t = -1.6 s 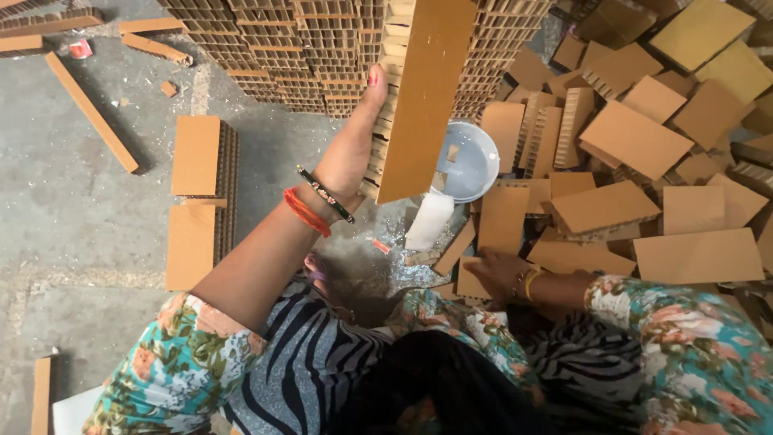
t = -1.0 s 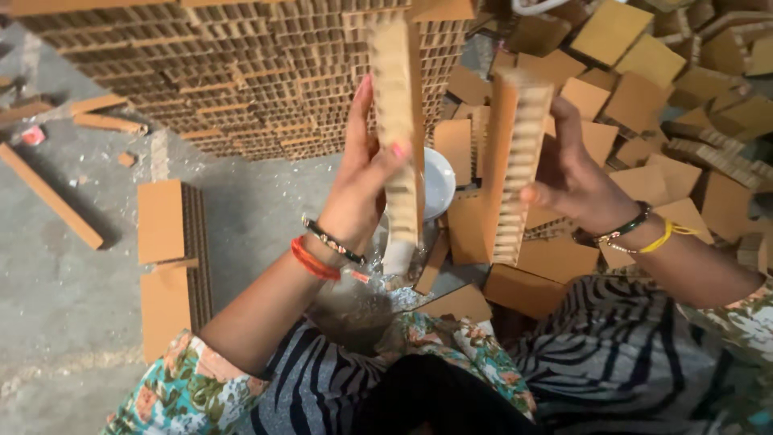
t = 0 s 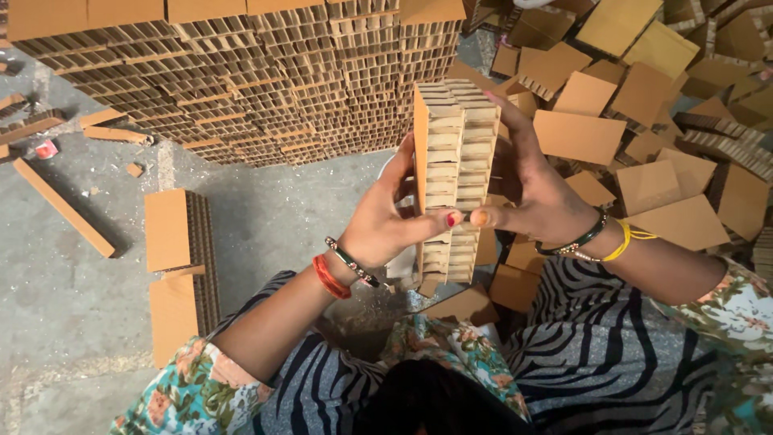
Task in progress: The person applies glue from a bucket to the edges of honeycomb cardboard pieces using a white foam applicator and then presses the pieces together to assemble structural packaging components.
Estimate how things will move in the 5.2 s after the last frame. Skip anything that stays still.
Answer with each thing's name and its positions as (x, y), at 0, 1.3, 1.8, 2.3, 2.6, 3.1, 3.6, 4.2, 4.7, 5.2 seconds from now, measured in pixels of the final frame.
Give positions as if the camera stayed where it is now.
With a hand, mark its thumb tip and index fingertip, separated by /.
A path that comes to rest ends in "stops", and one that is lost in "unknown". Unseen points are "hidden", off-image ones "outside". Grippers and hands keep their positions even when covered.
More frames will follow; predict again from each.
honeycomb cardboard piece: (437, 181) outside outside outside hidden hidden hidden hidden hidden hidden
honeycomb cardboard piece: (475, 181) outside outside (430, 2) hidden hidden hidden hidden hidden hidden
honeycomb cardboard piece: (487, 245) (487, 245) (487, 245) (487, 245) (464, 222) (471, 240) (340, 168) (307, 158) (334, 147) (345, 146)
white foam applicator: (403, 266) (403, 266) (403, 266) (403, 266) (403, 266) (403, 266) (395, 253) (402, 184) (437, 189) (428, 164)
left hand: (451, 220)/(420, 129) (438, 210)/(418, 165) (437, 208)/(424, 165) (419, 224)/(409, 192) (394, 216)/(386, 190) (416, 260)/(412, 199) (317, 143)/(352, 152) (287, 139)/(324, 137) (318, 138)/(342, 150) (315, 133)/(346, 135)
right hand: (476, 220)/(490, 97) outside outside (468, 95)/(467, 86) (471, 236)/(468, 192) (494, 228)/(465, 223) (417, 251)/(391, 232) (430, 183)/(424, 158) (447, 207)/(438, 179) (438, 189)/(440, 159)

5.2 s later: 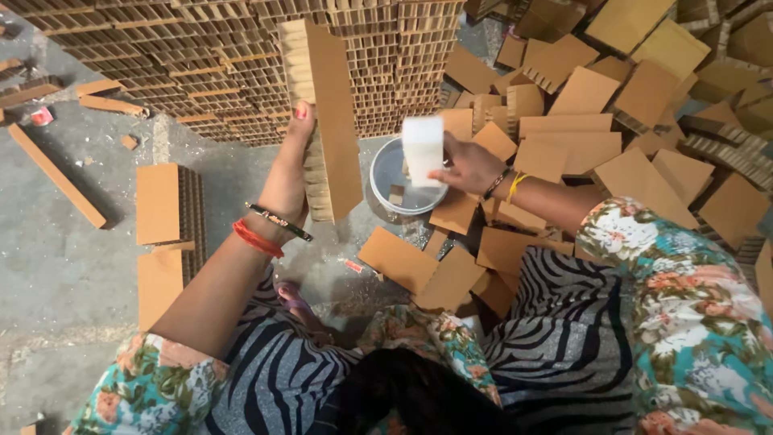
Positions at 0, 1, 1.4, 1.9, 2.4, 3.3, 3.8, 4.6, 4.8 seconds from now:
honeycomb cardboard piece: (324, 121) (376, 174) (367, 148) (383, 173) (394, 177) (381, 186) (369, 180) (309, 137) (304, 135)
white foam applicator: (423, 150) (496, 75) (471, 172) (496, 280) (565, 102) (513, 138) (485, 237) (455, 170) (414, 200)
left hand: (302, 110)/(336, 115) (353, 136)/(397, 147) (342, 135)/(387, 147) (356, 142)/(397, 151) (361, 142)/(411, 157) (356, 150)/(396, 158) (345, 144)/(386, 161) (286, 114)/(337, 120) (287, 106)/(341, 118)
right hand: (433, 176)/(436, 146) (431, 118)/(431, 93) (416, 210)/(411, 173) (461, 271)/(430, 256) (471, 128)/(484, 98) (442, 207)/(419, 168) (450, 234)/(426, 209) (468, 196)/(463, 176) (423, 227)/(419, 209)

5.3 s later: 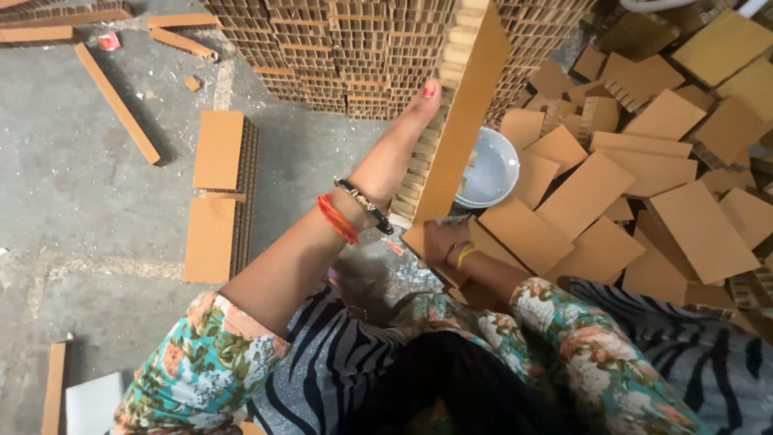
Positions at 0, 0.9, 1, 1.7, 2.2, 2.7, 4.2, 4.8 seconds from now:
honeycomb cardboard piece: (454, 115) (450, 131) (464, 140) (474, 155) (476, 158) (475, 153) hidden hidden
honeycomb cardboard piece: (428, 247) (595, 151) (604, 159) (628, 176) (602, 176) (594, 167) hidden hidden
honeycomb cardboard piece: hidden hidden hidden hidden (383, 282) (383, 282) (383, 282) (373, 256)
left hand: (428, 86)/(464, 94) (464, 153)/(426, 75) (478, 169)/(442, 80) (490, 186)/(458, 79) (489, 189)/(459, 82) (489, 187)/(460, 79) (461, 159)/(457, 106) (414, 125)/(408, 88)
right hand: (422, 256)/(429, 228) (521, 164)/(540, 76) (521, 167)/(535, 82) (517, 180)/(529, 101) (522, 189)/(524, 103) (516, 180)/(531, 101) unknown

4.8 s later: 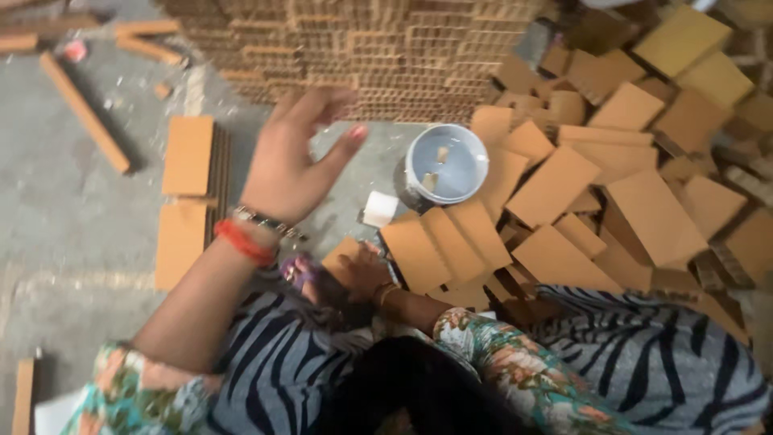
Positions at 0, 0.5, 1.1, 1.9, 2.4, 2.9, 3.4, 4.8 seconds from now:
honeycomb cardboard piece: (345, 262) (391, 166) (378, 156) (382, 149) (408, 169) (416, 170) (407, 167) (390, 143)
white foam applicator: (379, 209) (393, 209) (401, 209) (453, 146) (490, 173) (522, 138) (511, 159) (483, 244)
left hand: (360, 132)/(351, 95) (382, 159)/(340, 82) (392, 137)/(346, 86) (362, 106)/(368, 81) (396, 117)/(406, 105) (407, 118)/(414, 103) (403, 122)/(391, 102) (364, 82)/(401, 109)
right hand: (334, 293)/(331, 261) (402, 197)/(391, 144) (370, 216)/(386, 182) (429, 172)/(440, 153) (480, 191)/(488, 165) (497, 165)/(513, 136) (505, 180)/(523, 148) (445, 234)/(411, 227)

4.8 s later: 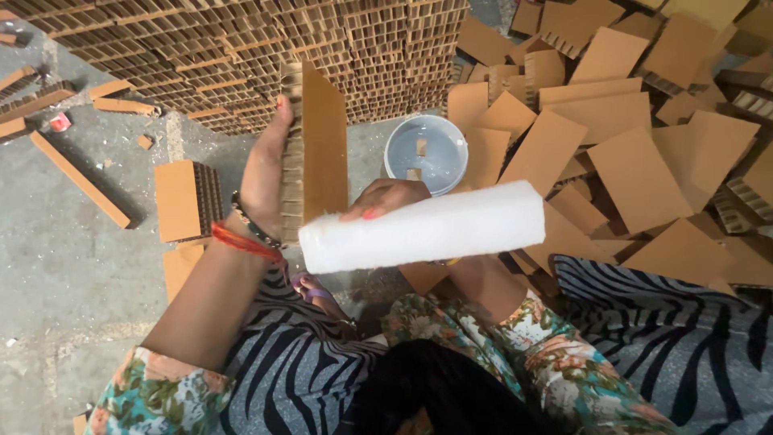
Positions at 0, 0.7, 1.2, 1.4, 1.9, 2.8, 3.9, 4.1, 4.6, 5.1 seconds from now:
honeycomb cardboard piece: (314, 151) (330, 167) (352, 200) (334, 185) (255, 139) (250, 132) (299, 157) (291, 161) (311, 173) (379, 202)
honeycomb cardboard piece: (422, 275) (422, 275) (422, 275) (422, 275) (422, 275) (422, 275) (422, 275) (404, 257) (395, 183) (387, 208)
white foam applicator: (423, 228) (433, 226) (477, 129) (476, 126) (414, 187) (412, 178) (332, 245) stops
left hand: (280, 99)/(327, 115) (305, 121)/(350, 147) (338, 139)/(381, 160) (304, 124)/(357, 144) (194, 87)/(253, 72) (182, 87)/(255, 81) (259, 115)/(289, 91) (255, 115)/(291, 98) (282, 130)/(279, 94) (384, 175)/(351, 116)
right hand: (400, 226)/(367, 226) (408, 234)/(385, 205) (404, 145)/(416, 127) (404, 145)/(416, 129) (372, 217)/(374, 186) (385, 210)/(382, 181) (366, 257)/(356, 234) (383, 253)/(379, 228) (408, 169)/(422, 94) (413, 185)/(427, 115)

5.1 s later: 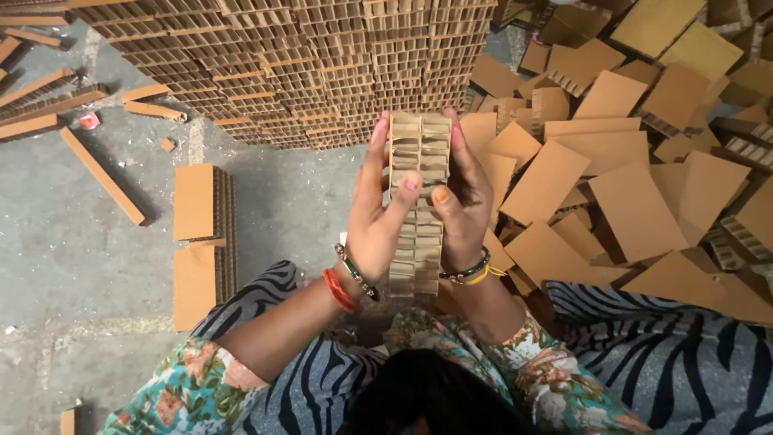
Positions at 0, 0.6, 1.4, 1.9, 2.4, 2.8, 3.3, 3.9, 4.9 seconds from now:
honeycomb cardboard piece: (403, 203) (421, 206) (422, 204) (414, 211) (407, 211) (327, 148) outside outside hidden
honeycomb cardboard piece: (432, 203) (453, 203) (452, 203) (437, 211) (423, 214) (316, 128) outside outside hidden
left hand: (412, 178)/(382, 122) (435, 202)/(394, 135) (438, 200)/(396, 128) (429, 205)/(386, 138) (421, 195)/(378, 130) (276, 93)/(348, 91) (290, 84)/(295, 72) (358, 110)/(336, 82) (348, 149)/(321, 116)
right hand: (438, 189)/(454, 126) (458, 193)/(472, 134) (458, 205)/(478, 142) (451, 207)/(468, 143) (442, 202)/(457, 137) (386, 248)/(397, 153) outside outside (464, 270)/(442, 240)

